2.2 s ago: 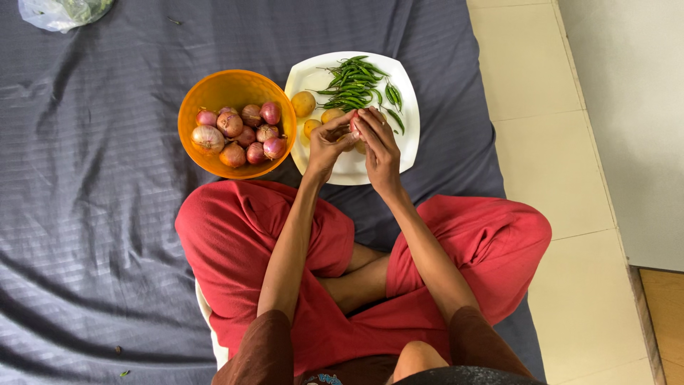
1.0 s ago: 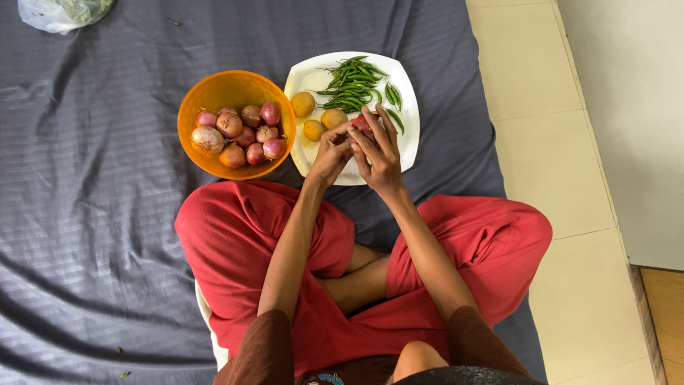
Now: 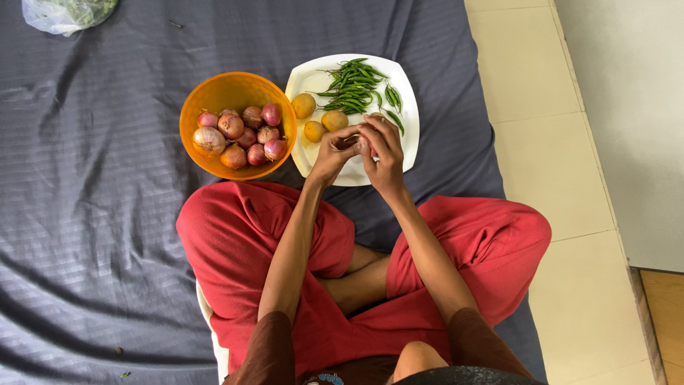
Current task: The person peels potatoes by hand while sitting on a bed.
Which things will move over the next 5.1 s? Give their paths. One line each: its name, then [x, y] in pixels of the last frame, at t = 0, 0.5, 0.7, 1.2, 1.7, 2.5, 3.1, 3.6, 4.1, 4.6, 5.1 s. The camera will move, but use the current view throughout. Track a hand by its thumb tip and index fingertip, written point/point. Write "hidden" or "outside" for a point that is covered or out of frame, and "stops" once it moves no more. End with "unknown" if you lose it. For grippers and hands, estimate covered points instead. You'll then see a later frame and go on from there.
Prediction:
small red onion: [363, 141] [361, 124] [356, 132] [367, 133] [354, 126] [359, 124] [375, 140] [368, 125] [374, 142] stops
small red cloth: [373, 122] [375, 128] [375, 126] [374, 123] hidden hidden [384, 130] [378, 134] [380, 131] [382, 129] [384, 127]
left hand: [363, 144]/[365, 125] [360, 136]/[359, 114] [356, 137]/[354, 116] [366, 143]/[366, 124] [355, 133]/[352, 114] [361, 135]/[356, 114] [371, 146]/[373, 131] [369, 138]/[365, 115] [373, 153]/[375, 131] [357, 132]/[355, 113] [374, 154]/[375, 128]
right hand: [359, 139]/[358, 126] [374, 121]/[371, 109] [358, 133]/[355, 120] [378, 120]/[371, 111] [359, 133]/[355, 120] [373, 122]/[368, 110] [396, 116]/[382, 109] [391, 119]/[383, 108] [378, 121]/[374, 112] [356, 132]/[354, 116] [391, 116]/[381, 107]

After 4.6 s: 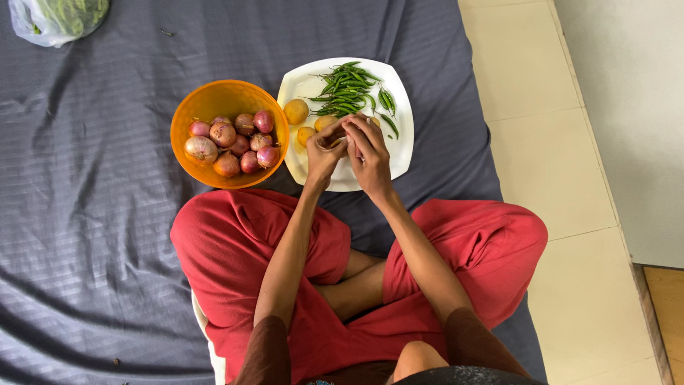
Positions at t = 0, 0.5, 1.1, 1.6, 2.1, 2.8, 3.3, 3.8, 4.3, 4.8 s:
small red onion: [369, 145] [370, 142] [353, 127] [372, 141] [357, 125] [372, 140] [360, 139] [372, 142] [356, 129] [370, 148]
small red cloth: [375, 134] [377, 132] [361, 142] [380, 132] [363, 144] [379, 128] [356, 148] [379, 128] [362, 146] [368, 131]
left hand: [351, 137]/[348, 118] [369, 159]/[368, 132] [353, 139]/[350, 118] [371, 155]/[370, 132] [359, 138]/[348, 115] [371, 155]/[370, 132] [362, 144]/[351, 120] [373, 158]/[371, 132] [358, 140]/[348, 117] [371, 158]/[368, 138]
right hand: [349, 138]/[346, 123] [384, 121]/[374, 112] [368, 132]/[362, 118] [390, 121]/[377, 112] [377, 130]/[371, 115] [386, 116]/[372, 108] [365, 135]/[360, 119] [385, 114]/[370, 109] [376, 131]/[368, 115] [373, 121]/[367, 114]

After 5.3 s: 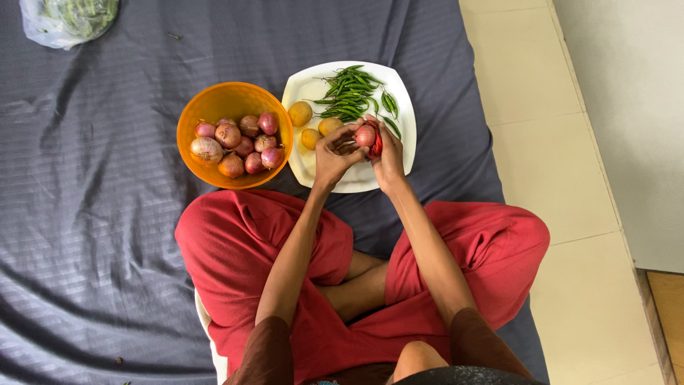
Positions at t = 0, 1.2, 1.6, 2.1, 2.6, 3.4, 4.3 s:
small red onion: [364, 136] [358, 126] [369, 142] [348, 130] [371, 139] [363, 147] [360, 146]
small red cloth: [376, 142] [366, 142] [378, 136] [356, 143] [382, 141] hidden hidden
left hand: [366, 149]/[359, 125] [359, 139]/[352, 115] [375, 151]/[373, 126] [345, 129]/[344, 115] [368, 148]/[370, 131] [358, 143]/[370, 130] [361, 139]/[370, 127]
right hand: [383, 122]/[367, 116] [372, 128]/[370, 113] [385, 121]/[379, 107] [345, 139]/[350, 117] [378, 125]/[372, 113] [365, 141]/[363, 127] [362, 139]/[357, 123]

